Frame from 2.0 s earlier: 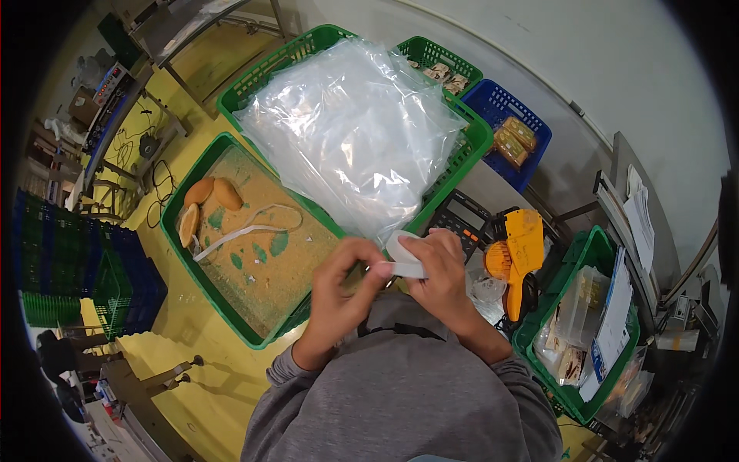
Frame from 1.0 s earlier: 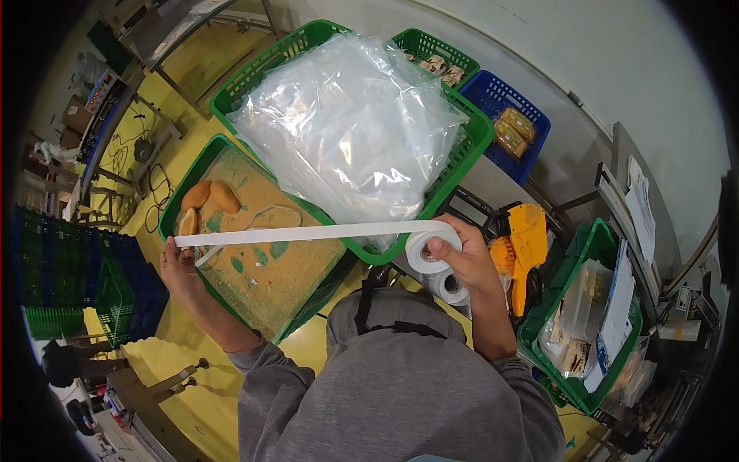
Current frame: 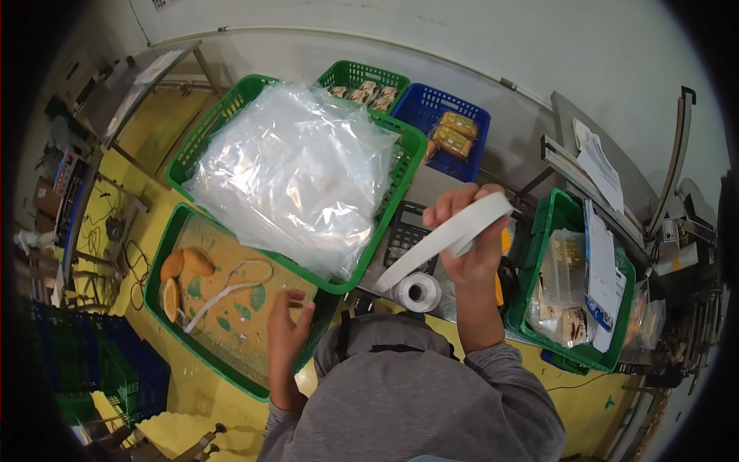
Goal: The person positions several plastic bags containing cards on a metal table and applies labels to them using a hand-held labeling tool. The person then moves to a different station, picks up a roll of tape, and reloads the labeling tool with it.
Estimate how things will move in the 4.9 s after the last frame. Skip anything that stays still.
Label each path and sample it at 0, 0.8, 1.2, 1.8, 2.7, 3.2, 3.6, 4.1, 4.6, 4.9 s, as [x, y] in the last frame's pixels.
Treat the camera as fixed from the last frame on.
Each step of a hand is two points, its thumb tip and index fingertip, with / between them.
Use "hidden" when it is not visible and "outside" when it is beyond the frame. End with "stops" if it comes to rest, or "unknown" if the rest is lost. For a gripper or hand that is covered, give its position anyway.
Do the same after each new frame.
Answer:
white label tape roll: [477, 224] [428, 228] [405, 209] [320, 204] [359, 323] [338, 329] [329, 336] [333, 341] [339, 326] [337, 334]
left hand: [311, 307]/[305, 301] [394, 256]/[388, 219] [374, 234]/[369, 208] [290, 216]/[300, 200] [351, 296]/[368, 297] [340, 311]/[367, 325] [336, 314]/[356, 330] [344, 324]/[359, 325] [310, 320]/[330, 300] [335, 333]/[331, 315]
right hand: [508, 223]/[476, 197] [447, 229]/[432, 197] [427, 223]/[428, 185] [393, 251]/[391, 239] [387, 323]/[385, 305] [359, 333]/[342, 310] [343, 333]/[335, 314] [345, 337]/[334, 320] [345, 335]/[345, 314] [344, 329]/[343, 323]

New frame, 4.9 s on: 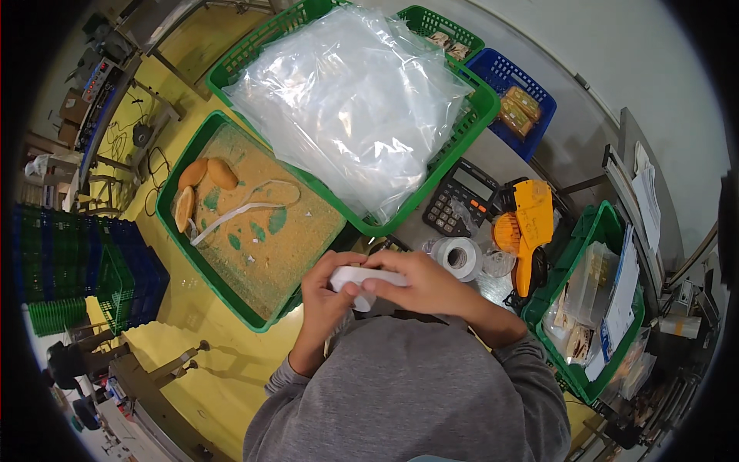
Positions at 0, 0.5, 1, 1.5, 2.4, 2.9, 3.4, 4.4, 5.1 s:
white label tape roll: [363, 282] [347, 273] [341, 277] [344, 275] [342, 279] [336, 278] [309, 280] [436, 260] [503, 284]
left hand: [363, 281]/[360, 258] [350, 271]/[341, 254] [351, 269]/[349, 261] [347, 264]/[346, 265] [335, 260]/[339, 266] [340, 262]/[338, 263] [287, 255]/[295, 259] [428, 258]/[428, 232] [498, 266]/[502, 261]
right hand: [372, 278]/[370, 271] [380, 275]/[375, 262] [368, 267]/[373, 261] [360, 269]/[365, 261] [352, 268]/[352, 261] [354, 267]/[355, 259] [386, 254]/[389, 251] [443, 275]/[449, 252] [523, 287]/[520, 280]

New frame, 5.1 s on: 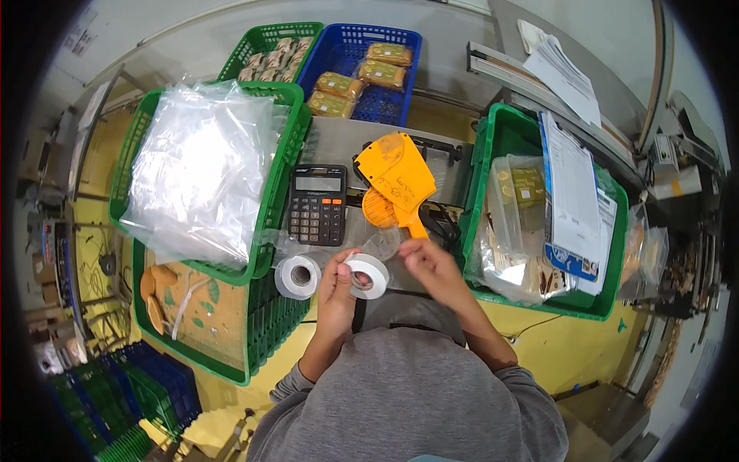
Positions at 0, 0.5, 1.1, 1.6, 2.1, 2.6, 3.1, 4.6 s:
white label tape roll: [365, 276] [367, 288] [359, 284] [368, 269] [381, 239] [389, 237] [405, 252] [422, 240]
yellow hand-held labeling gun: [396, 179] [398, 180] [407, 165] [405, 173] [401, 182] [398, 186] stops
left hand: [342, 264]/[357, 251] [340, 280]/[354, 265] [322, 270]/[352, 252] [339, 248]/[364, 239] [357, 229]/[371, 213] [373, 234]/[375, 215] [384, 238]/[392, 218] [420, 241]/[417, 227]
right hand: [403, 263]/[403, 255] [411, 232]/[425, 211] [424, 245]/[404, 215] [390, 227]/[378, 208] [379, 222]/[374, 217] [378, 230]/[369, 222] [375, 257]/[372, 243] [432, 245]/[437, 240]

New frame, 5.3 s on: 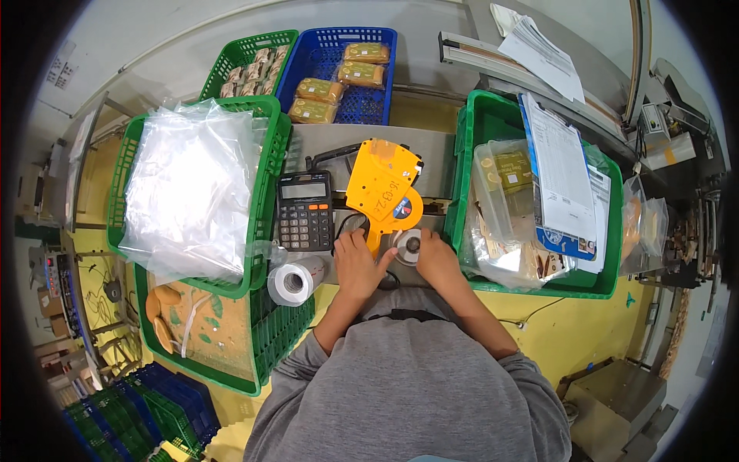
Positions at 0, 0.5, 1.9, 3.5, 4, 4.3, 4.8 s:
white label tape roll: [410, 246] [409, 247] [443, 298] [392, 348] [392, 345] [396, 348] [391, 337]
yellow hand-held labeling gun: [383, 188] [385, 188] [407, 156] [377, 163] [379, 167] [383, 165] [378, 159]
left hand: [395, 254]/[362, 231] [396, 252]/[360, 227] [417, 277]/[388, 217] [365, 315]/[372, 225] [367, 305]/[374, 225] [370, 305]/[375, 221] [363, 301]/[369, 219]
right hand: [421, 253]/[426, 234] [419, 259]/[423, 237] [459, 296]/[458, 270] [403, 297]/[394, 317] [420, 361]/[407, 374] [425, 364]/[419, 373] [451, 231]/[454, 214]

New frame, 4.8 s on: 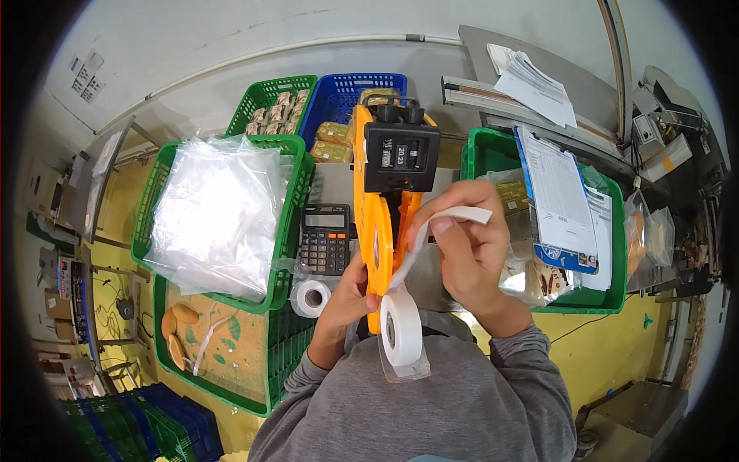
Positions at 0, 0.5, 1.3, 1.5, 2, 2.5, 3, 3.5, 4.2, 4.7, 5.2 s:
white label tape roll: [401, 329] [396, 330] [397, 327] [397, 329] [395, 346] [404, 345] [401, 341] [402, 339] [411, 339] [378, 347] [210, 303]
yellow hand-held labeling gun: [390, 188] [394, 188] [391, 187] [393, 191] [394, 202] [392, 197] [392, 191] [391, 186] [400, 186] [394, 178] [351, 157]
left hand: [377, 302]/[384, 239] [382, 299]/[386, 241] [378, 301]/[384, 242] [380, 312]/[385, 244] [378, 324]/[389, 251] [383, 328]/[388, 255] [381, 321]/[392, 254] [380, 317]/[391, 256] [385, 320]/[396, 255] [374, 306]/[407, 261] [265, 294]/[345, 265]
right hand: [441, 225]/[442, 212] [426, 229]/[425, 209] [433, 222]/[438, 209] [423, 238]/[428, 225] [401, 279]/[395, 258] [410, 236]/[409, 210] [410, 245]/[407, 224] [415, 224]/[409, 192] [422, 216]/[422, 204] [454, 224]/[455, 195] [432, 166]/[420, 138]

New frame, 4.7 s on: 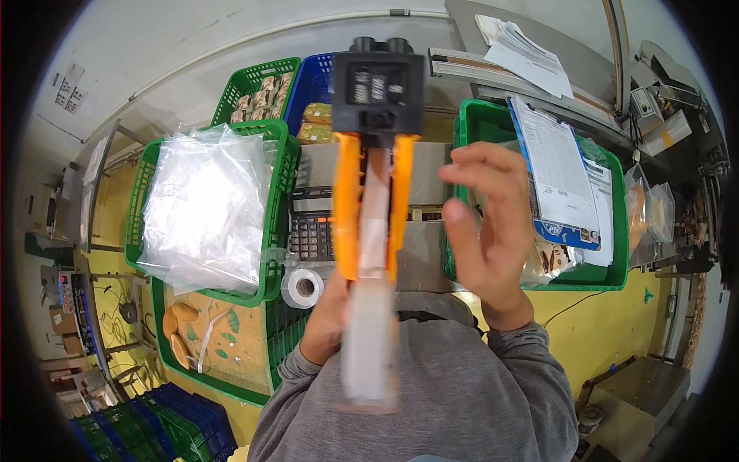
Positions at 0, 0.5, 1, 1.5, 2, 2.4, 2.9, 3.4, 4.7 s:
white label tape roll: [369, 341] [182, 314] [335, 296] [399, 330] [403, 329] [407, 323] [412, 323] [402, 324] [344, 303]
yellow hand-held labeling gun: [375, 156] [322, 137] [359, 136] [387, 150] [398, 151] [397, 147] [397, 143] [397, 142] [353, 133]
left hand: [360, 298]/[396, 245] [238, 298]/[324, 258] [347, 247]/[387, 253] [372, 307]/[388, 237] [372, 308]/[395, 235] [372, 305]/[394, 236] [374, 301]/[392, 232] [368, 310]/[393, 248] [350, 203]/[372, 194]
right hand: [443, 204]/[442, 172] [417, 140]/[401, 111] [430, 212]/[447, 174] [429, 238]/[403, 212] [424, 210]/[418, 208] [422, 184]/[424, 173] [421, 194]/[425, 175] [411, 195]/[416, 176] [403, 154]/[404, 141]

